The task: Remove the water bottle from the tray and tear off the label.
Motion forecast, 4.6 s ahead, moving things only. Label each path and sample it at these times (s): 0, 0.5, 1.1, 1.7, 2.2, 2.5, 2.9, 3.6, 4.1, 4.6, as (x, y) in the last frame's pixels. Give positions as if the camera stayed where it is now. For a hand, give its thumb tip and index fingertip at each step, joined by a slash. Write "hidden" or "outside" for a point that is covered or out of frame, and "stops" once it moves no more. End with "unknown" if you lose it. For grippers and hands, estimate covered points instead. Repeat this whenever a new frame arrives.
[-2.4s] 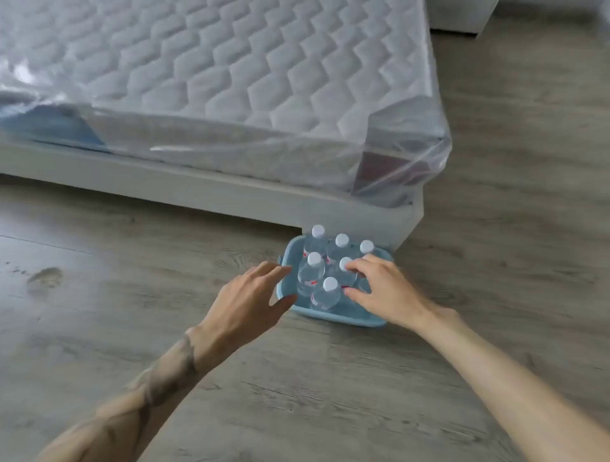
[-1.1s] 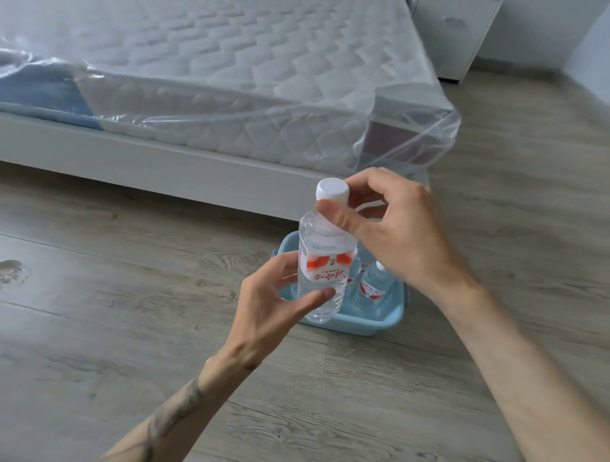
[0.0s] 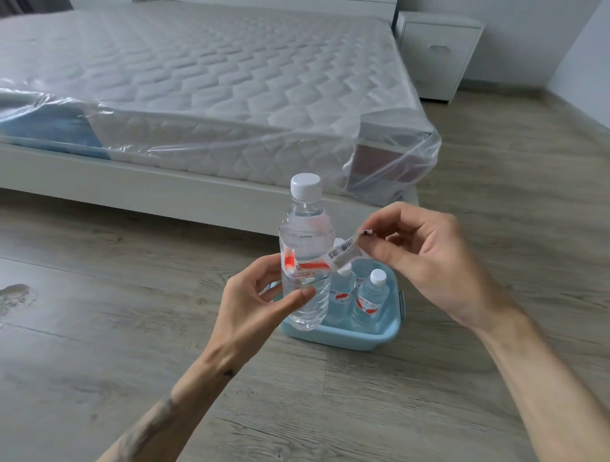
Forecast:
clear water bottle with white cap: (306, 257) (317, 296) (277, 301) (260, 346) (262, 354) (263, 348) stops
clear water bottle with white cap: (304, 282) (304, 282) (304, 282) (304, 282) (304, 282) (304, 282) (304, 288) (331, 294) (325, 297) (327, 298)
red and white bottle label: (319, 260) (320, 231) (425, 317) (401, 383) (405, 391) stops
red and white bottle label: (304, 290) (304, 290) (304, 290) (304, 290) (304, 290) (304, 290) (303, 291) (329, 306) stops
left hand: (311, 293)/(299, 263) (317, 329)/(302, 293) (287, 330)/(269, 302) (269, 363)/(254, 344) (276, 373)/(252, 344) (273, 366)/(253, 334) (260, 343)/(239, 317) (345, 336)/(320, 306) (333, 340)/(320, 305) (334, 341)/(320, 308)
right hand: (356, 241)/(359, 234) (356, 205)/(356, 201) (436, 297)/(436, 291) (407, 377)/(409, 366) (384, 343)/(382, 327) (307, 273)/(309, 251) (305, 266)/(310, 260) (320, 252)/(341, 225) (355, 290)/(336, 269) (366, 280)/(363, 281)

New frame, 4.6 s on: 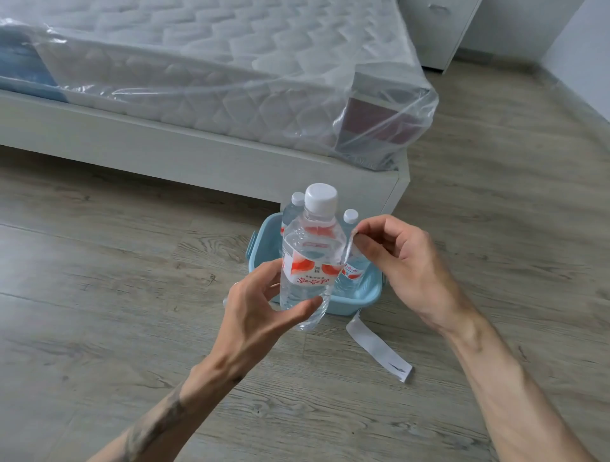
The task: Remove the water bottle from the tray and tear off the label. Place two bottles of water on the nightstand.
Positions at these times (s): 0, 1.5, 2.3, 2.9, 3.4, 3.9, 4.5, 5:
clear water bottle with white cap: (240, 309) (240, 309) (240, 309) (241, 307) (247, 288) hidden hidden hidden
clear water bottle with white cap: (312, 259) (306, 312) (296, 324) (293, 324) (300, 300) hidden hidden hidden
red and white bottle label: (313, 269) (367, 335) (367, 335) (367, 335) (367, 335) (367, 335) hidden hidden
left hand: (317, 301)/(304, 268) (313, 343)/(301, 315) (285, 350)/(275, 333) (255, 325)/(236, 296) (265, 313)/(247, 280) unknown
right hand: (353, 239)/(350, 239) (405, 346)/(408, 335) (290, 340)/(303, 303) (283, 346)/(298, 305) (287, 323)/(302, 284) unknown

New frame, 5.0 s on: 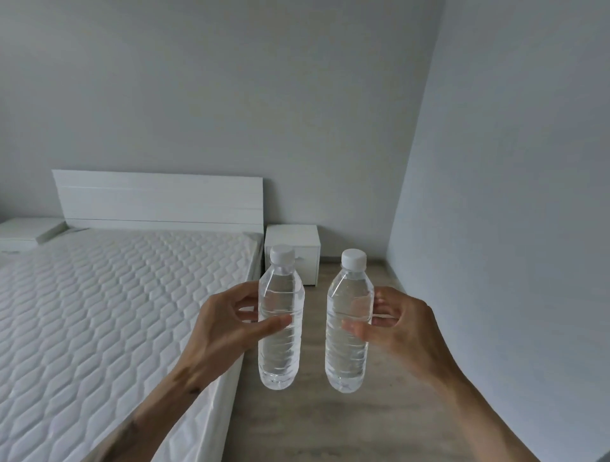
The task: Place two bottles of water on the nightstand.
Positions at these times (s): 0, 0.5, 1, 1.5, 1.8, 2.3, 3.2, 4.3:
clear water bottle with white cap: (280, 319) (319, 201) (311, 168) (289, 158) (286, 159) (285, 173) (284, 214) (285, 215)
clear water bottle with white cap: (349, 322) (356, 200) (334, 169) (307, 158) (302, 163) (296, 176) (292, 214) (292, 216)
left hand: (289, 319)/(283, 289) (323, 203)/(317, 191) (311, 172)/(309, 163) (290, 161)/(288, 155) (287, 162)/(284, 156) (285, 178)/(283, 171) (285, 218)/(283, 213) (285, 218)/(283, 214)
right hand: (345, 328)/(351, 300) (354, 200)/(357, 191) (332, 169)/(334, 162) (306, 158)/(309, 156) (301, 163)/(304, 160) (295, 178)/(298, 173) (291, 216)/(293, 211) (292, 218)/(293, 213)

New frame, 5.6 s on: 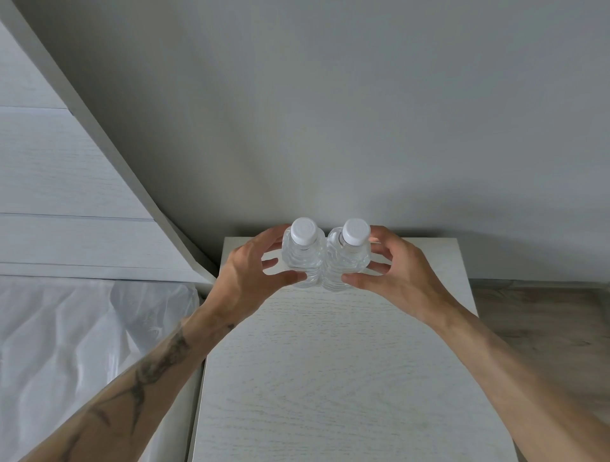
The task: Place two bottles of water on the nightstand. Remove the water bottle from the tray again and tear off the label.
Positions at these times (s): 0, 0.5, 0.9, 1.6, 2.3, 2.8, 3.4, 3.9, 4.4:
left hand: (305, 274)/(290, 227) (304, 275)/(288, 222) (288, 246)/(273, 167) unknown
right hand: (342, 280)/(351, 233) (344, 283)/(352, 234) (373, 256)/(386, 172) unknown

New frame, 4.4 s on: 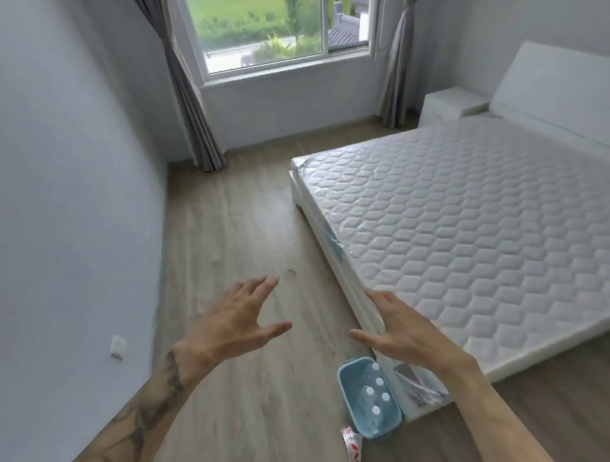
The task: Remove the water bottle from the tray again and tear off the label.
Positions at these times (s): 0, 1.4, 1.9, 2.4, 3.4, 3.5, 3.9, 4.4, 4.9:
clear water bottle with white cap: hidden (368, 410) (368, 414) (356, 407) (351, 411) (350, 412) (351, 409) (349, 405) (345, 401)
red and white bottle label: hidden (364, 410) (363, 413) (355, 408) (350, 413) (350, 413) (350, 410) (340, 401) (390, 433)
left hand: (291, 320)/(278, 271) (346, 391)/(359, 379) (348, 403)/(360, 395) (354, 417)/(362, 404) (340, 414)/(352, 410) (339, 414)/(352, 411) (341, 412)/(353, 408) (343, 411)/(352, 401) (337, 407)/(348, 397)
right hand: (350, 330)/(365, 285) (366, 413)/(381, 411) (370, 414)/(376, 415) (361, 403)/(368, 408) (355, 416)/(358, 409) (354, 416)/(358, 408) (357, 414)/(357, 412) (350, 404)/(347, 401) (398, 461)/(396, 456)

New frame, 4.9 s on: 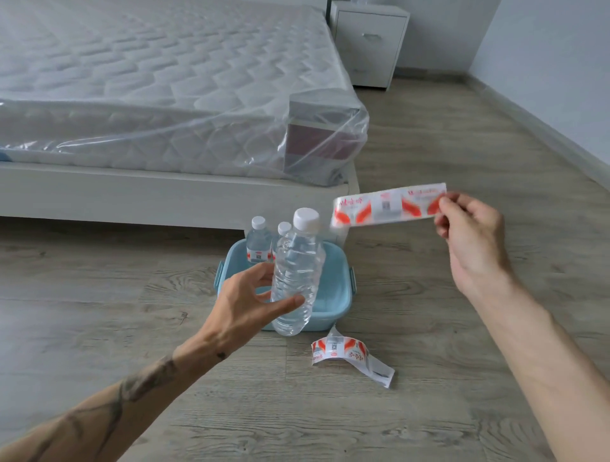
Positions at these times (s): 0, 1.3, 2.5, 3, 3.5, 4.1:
clear water bottle with white cap: (297, 273) (224, 343) (220, 363) stops
clear water bottle with white cap: (290, 275) (290, 275) (295, 244) (297, 247) (296, 243) (286, 252)
red and white bottle label: (389, 206) (381, 377) stops
red and white bottle label: (288, 279) (288, 279) (295, 242) (297, 247) (296, 243) (290, 235)
left hand: (301, 299)/(289, 270) (238, 362)/(218, 341) (300, 286)/(291, 253) (293, 294)/(292, 258) (297, 289)/(293, 253) (293, 290)/(277, 259)
right hand: (440, 204)/(435, 200) (287, 264)/(295, 249) (329, 212)/(300, 206) (318, 224)/(304, 207) (322, 231)/(315, 216) (315, 220)/(311, 220)

